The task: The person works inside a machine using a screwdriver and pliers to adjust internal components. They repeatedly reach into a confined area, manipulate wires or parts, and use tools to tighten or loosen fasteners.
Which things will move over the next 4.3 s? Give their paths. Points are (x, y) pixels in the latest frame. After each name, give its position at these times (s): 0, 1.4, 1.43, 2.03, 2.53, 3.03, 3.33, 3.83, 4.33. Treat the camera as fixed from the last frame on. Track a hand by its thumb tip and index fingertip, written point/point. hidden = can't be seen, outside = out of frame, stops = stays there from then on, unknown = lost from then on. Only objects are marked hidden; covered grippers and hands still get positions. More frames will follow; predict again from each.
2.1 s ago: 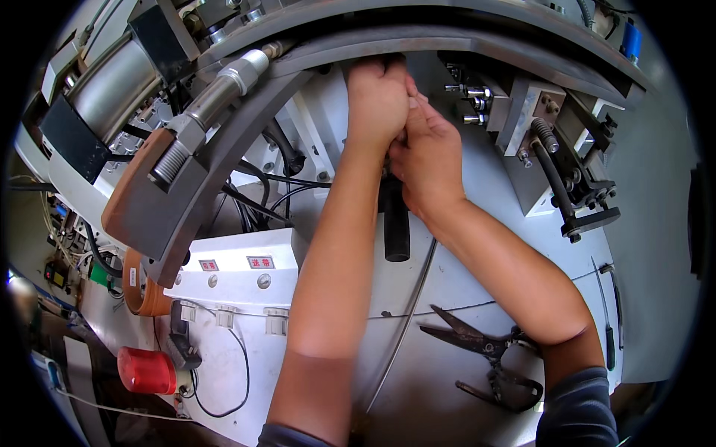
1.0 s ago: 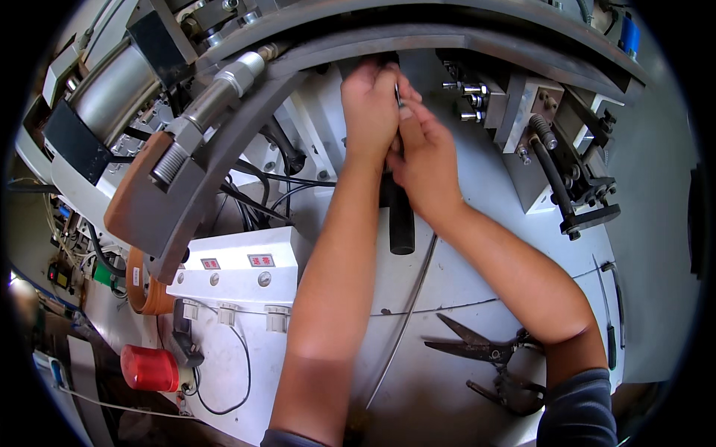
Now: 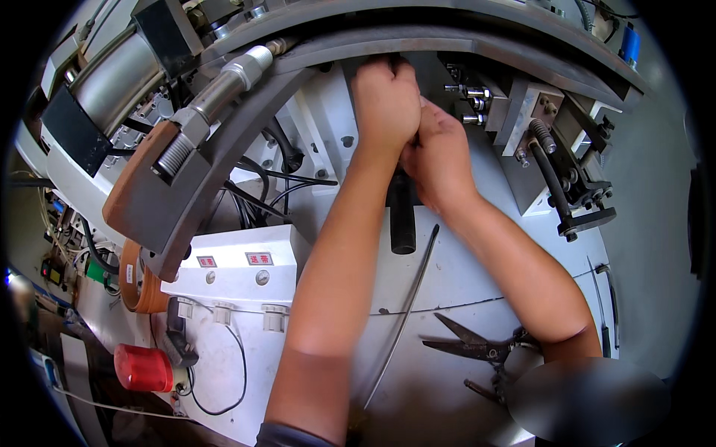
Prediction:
right hand: (417, 99)/(396, 109) (419, 108)/(413, 128) (419, 109)/(414, 130) (413, 90)/(392, 99) (415, 107)/(405, 126) (411, 104)/(396, 102) (413, 106)/(404, 100) (414, 114)/(398, 119) (407, 122)/(398, 131)

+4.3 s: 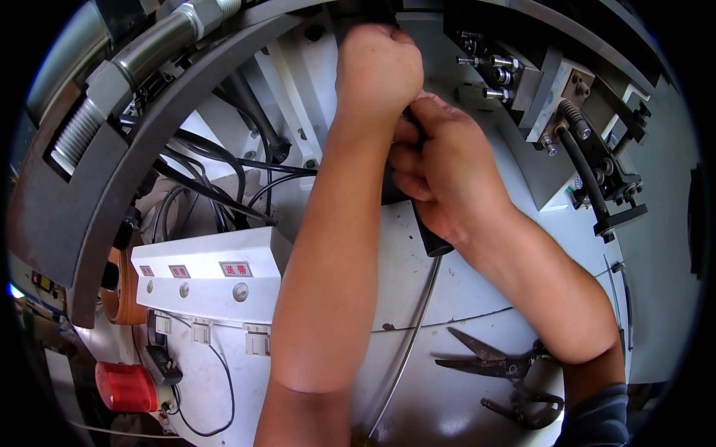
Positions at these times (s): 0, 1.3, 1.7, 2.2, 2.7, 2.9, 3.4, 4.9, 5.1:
long thin screwdriver with black and teal handle: (414, 125) (549, 328) (534, 321) (529, 322) (528, 325) (525, 327) (527, 319) (524, 325) (524, 324)
left hand: (401, 39)/(407, 55) (381, 22)/(395, 16) outside outside outside outside (388, 96)/(374, 100) outside (366, 2)/(371, 8)
right hand: (415, 98)/(404, 108) (549, 378)/(557, 362) (549, 365)/(549, 353) (548, 363)/(546, 352) (548, 364)/(548, 354) (546, 367)/(547, 355) (542, 359)/(545, 348) (545, 365)/(545, 351) (545, 364)/(544, 352)

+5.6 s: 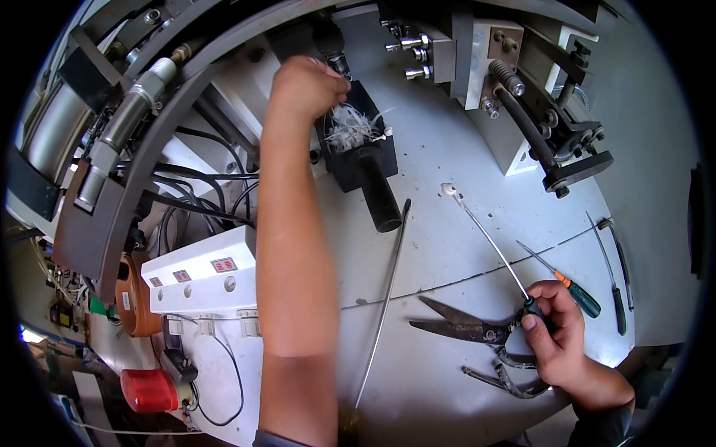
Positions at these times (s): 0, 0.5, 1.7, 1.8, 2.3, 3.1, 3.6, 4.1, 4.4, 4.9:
long thin screwdriver with black and teal handle: (507, 266) (500, 270) (536, 255) (537, 255) (551, 236) (531, 236) (574, 274) (541, 251) (563, 289) (563, 289)
screwdriver with green and orange handle: (567, 284) (567, 284) (567, 284) (567, 284) (567, 284) (567, 284) (567, 284) (560, 271) (556, 263) (610, 267)
left hand: (347, 83)/(341, 88) (376, 63)/(364, 86) (509, 199)/(514, 195) (514, 203)/(519, 197) (337, 95)/(339, 93) (536, 137)/(529, 137) (633, 199)/(588, 196) (370, 82)/(370, 93) (358, 104)/(346, 116) (335, 103)/(323, 113)
right hand: (527, 318)/(530, 298) (523, 312)/(525, 290) (556, 301)/(550, 288) (554, 303)/(547, 290) (547, 287)/(541, 286) (538, 289)/(538, 275) (582, 323)/(565, 315) (558, 279)/(555, 256) (580, 301)/(583, 275) (623, 318)/(629, 313)

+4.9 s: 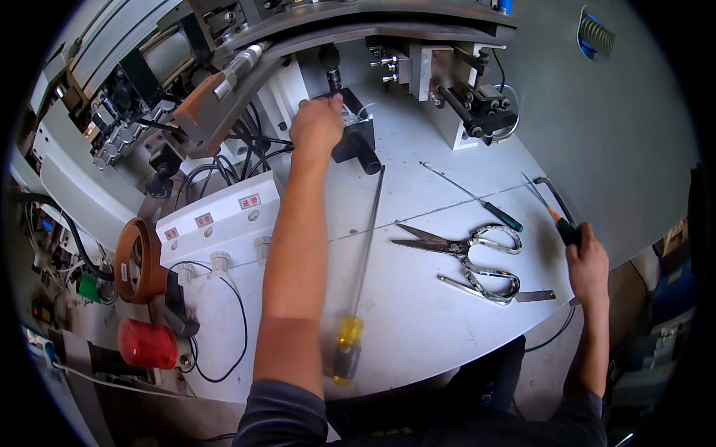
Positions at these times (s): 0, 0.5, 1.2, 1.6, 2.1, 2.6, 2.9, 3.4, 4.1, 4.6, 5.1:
black scrap tray with handle: (354, 132) (392, 106) stops
screwdriver with green and orange handle: (557, 219) (486, 201) (385, 91) (348, 61) (342, 58) (349, 61) (346, 63) hidden hidden hidden hidden
left hand: (332, 101)/(321, 109) (374, 81)/(362, 85) (372, 62)/(361, 77) (356, 79)/(348, 73) (337, 68)/(327, 69) (345, 55)/(347, 54) (342, 58)/(346, 57) (338, 53)/(341, 52) (319, 49)/(319, 55) (340, 55)/(345, 62) (332, 46)/(344, 48)
right hand: (572, 243)/(578, 240) (509, 216)/(493, 228) (365, 94)/(360, 108) (345, 69)/(349, 64) (344, 62)/(334, 74) (344, 67)/(345, 72) (346, 67)/(341, 77) (342, 60)/(334, 75) (318, 35)/(305, 66) (352, 66)/(341, 81) (338, 56)/(334, 64)

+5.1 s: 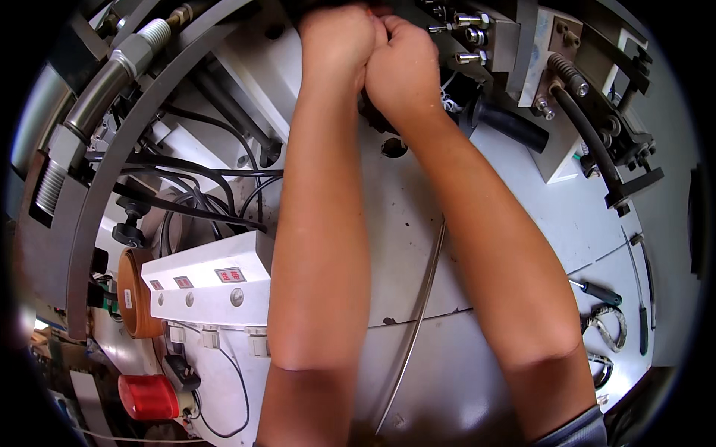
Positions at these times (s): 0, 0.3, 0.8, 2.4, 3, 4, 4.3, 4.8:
screwdriver with green and orange handle: hidden (379, 25) (371, 39) (363, 20) (362, 29) hidden hidden hidden
left hand: (361, 4)/(381, 8) (360, 1)/(378, 13) (352, 15)/(364, 39) outside/(372, 10) (352, 9)/(374, 31) (350, 21)/(373, 43) (354, 21)/(373, 37) (354, 20)/(372, 35)
right hand: (371, 18)/(367, 31) (370, 27)/(377, 23) (354, 56)/(352, 42) (361, 28)/(359, 36) (360, 42)/(355, 46) (357, 53)/(351, 61) (360, 49)/(350, 56) (360, 47)/(352, 55)

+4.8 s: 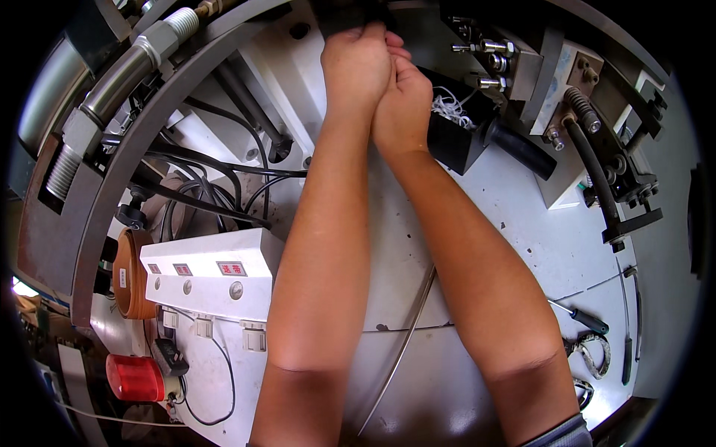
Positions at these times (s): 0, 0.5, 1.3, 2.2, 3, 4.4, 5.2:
left hand: (379, 28)/(395, 45) (382, 19)/(397, 39) (380, 25)/(402, 50) (382, 8)/(389, 11) (373, 6)/(388, 10) (386, 29)/(401, 37) (375, 9)/(375, 11)
right hand: (382, 56)/(372, 62) (384, 43)/(372, 52) (386, 47)/(368, 61) (387, 23)/(381, 37) (389, 24)/(386, 38) (390, 49)/(383, 52) (380, 20)/(379, 33)

